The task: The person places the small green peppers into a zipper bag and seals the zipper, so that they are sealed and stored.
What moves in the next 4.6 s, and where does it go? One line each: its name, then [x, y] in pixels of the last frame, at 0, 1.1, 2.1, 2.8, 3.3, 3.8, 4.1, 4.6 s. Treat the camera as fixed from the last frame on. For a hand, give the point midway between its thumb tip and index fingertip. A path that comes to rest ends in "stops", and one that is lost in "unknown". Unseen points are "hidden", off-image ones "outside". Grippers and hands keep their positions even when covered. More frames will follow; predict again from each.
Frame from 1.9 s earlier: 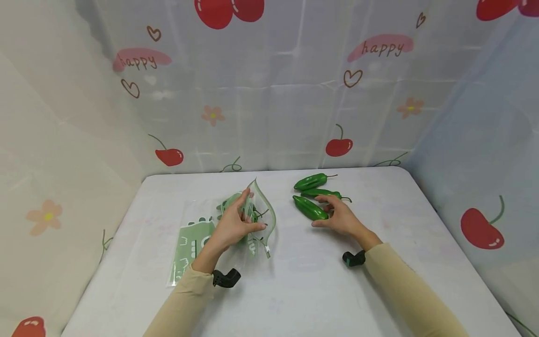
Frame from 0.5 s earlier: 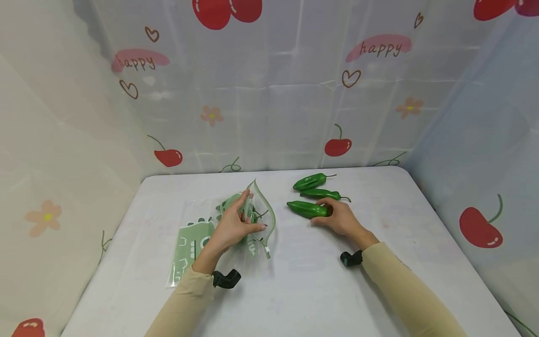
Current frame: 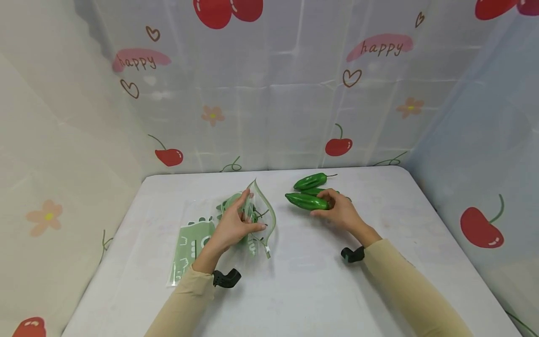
small green pepper: [307, 201] [294, 205] [279, 206] [269, 209] [264, 212] stops
right hand: [317, 206] [306, 204] [291, 206] [281, 206] [278, 206] [275, 209] stops

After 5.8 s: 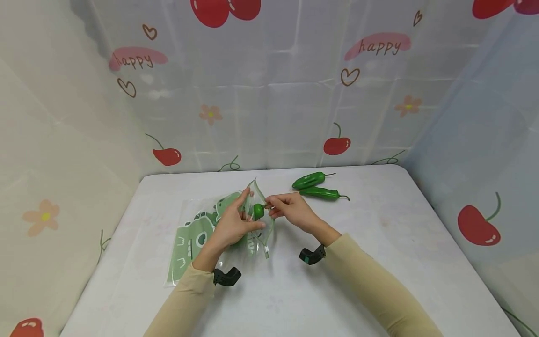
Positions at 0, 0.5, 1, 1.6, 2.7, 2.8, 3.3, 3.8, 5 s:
right hand: [270, 200] [267, 200] [262, 203] [273, 200] [313, 195] [315, 194] [328, 187] [333, 193] [338, 195]

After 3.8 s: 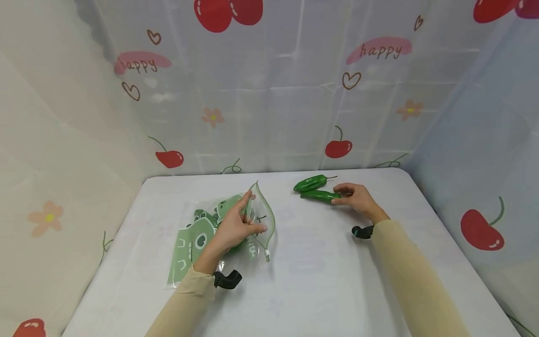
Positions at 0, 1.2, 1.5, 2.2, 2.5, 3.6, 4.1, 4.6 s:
slender green pepper: [321, 196] [323, 195] [320, 197] [313, 198] [309, 198] [280, 203] [272, 205] [269, 206]
right hand: [335, 196] [340, 197] [337, 200] [329, 199] [327, 200] [303, 201] [294, 204] [287, 206]

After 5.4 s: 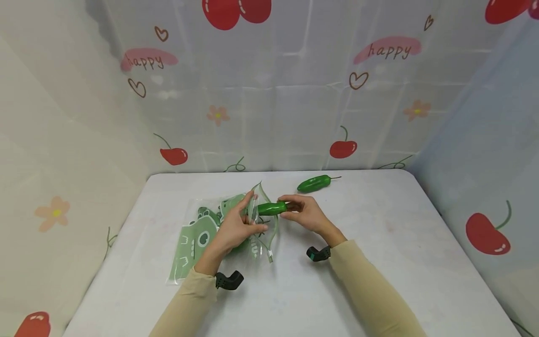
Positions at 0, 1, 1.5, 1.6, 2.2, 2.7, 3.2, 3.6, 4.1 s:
slender green pepper: [269, 209] [262, 210] [260, 215] [260, 215] [259, 215] [258, 217] [254, 216] stops
right hand: [282, 207] [277, 208] [280, 209] [281, 210] [282, 213] [281, 211] [276, 210] [274, 212] [272, 213]

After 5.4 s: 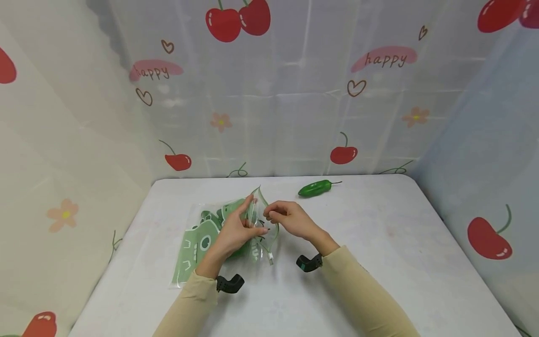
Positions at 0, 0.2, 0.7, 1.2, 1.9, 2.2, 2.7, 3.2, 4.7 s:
small green pepper: [315, 188] [315, 188] [315, 188] [315, 188] [312, 187] [312, 188] [313, 190] [314, 191] [301, 196]
right hand: [269, 214] [274, 211] [292, 207] [305, 195] [313, 187] [317, 186] [318, 188] [320, 191] [311, 199]

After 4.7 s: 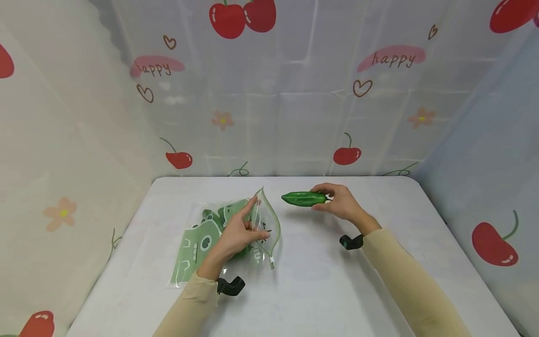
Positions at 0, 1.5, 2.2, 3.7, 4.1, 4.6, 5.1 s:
small green pepper: [304, 198] [284, 215] [278, 218] [270, 223] [268, 224] stops
right hand: [314, 201] [295, 215] [288, 218] [281, 223] [282, 220] [285, 219] [282, 214]

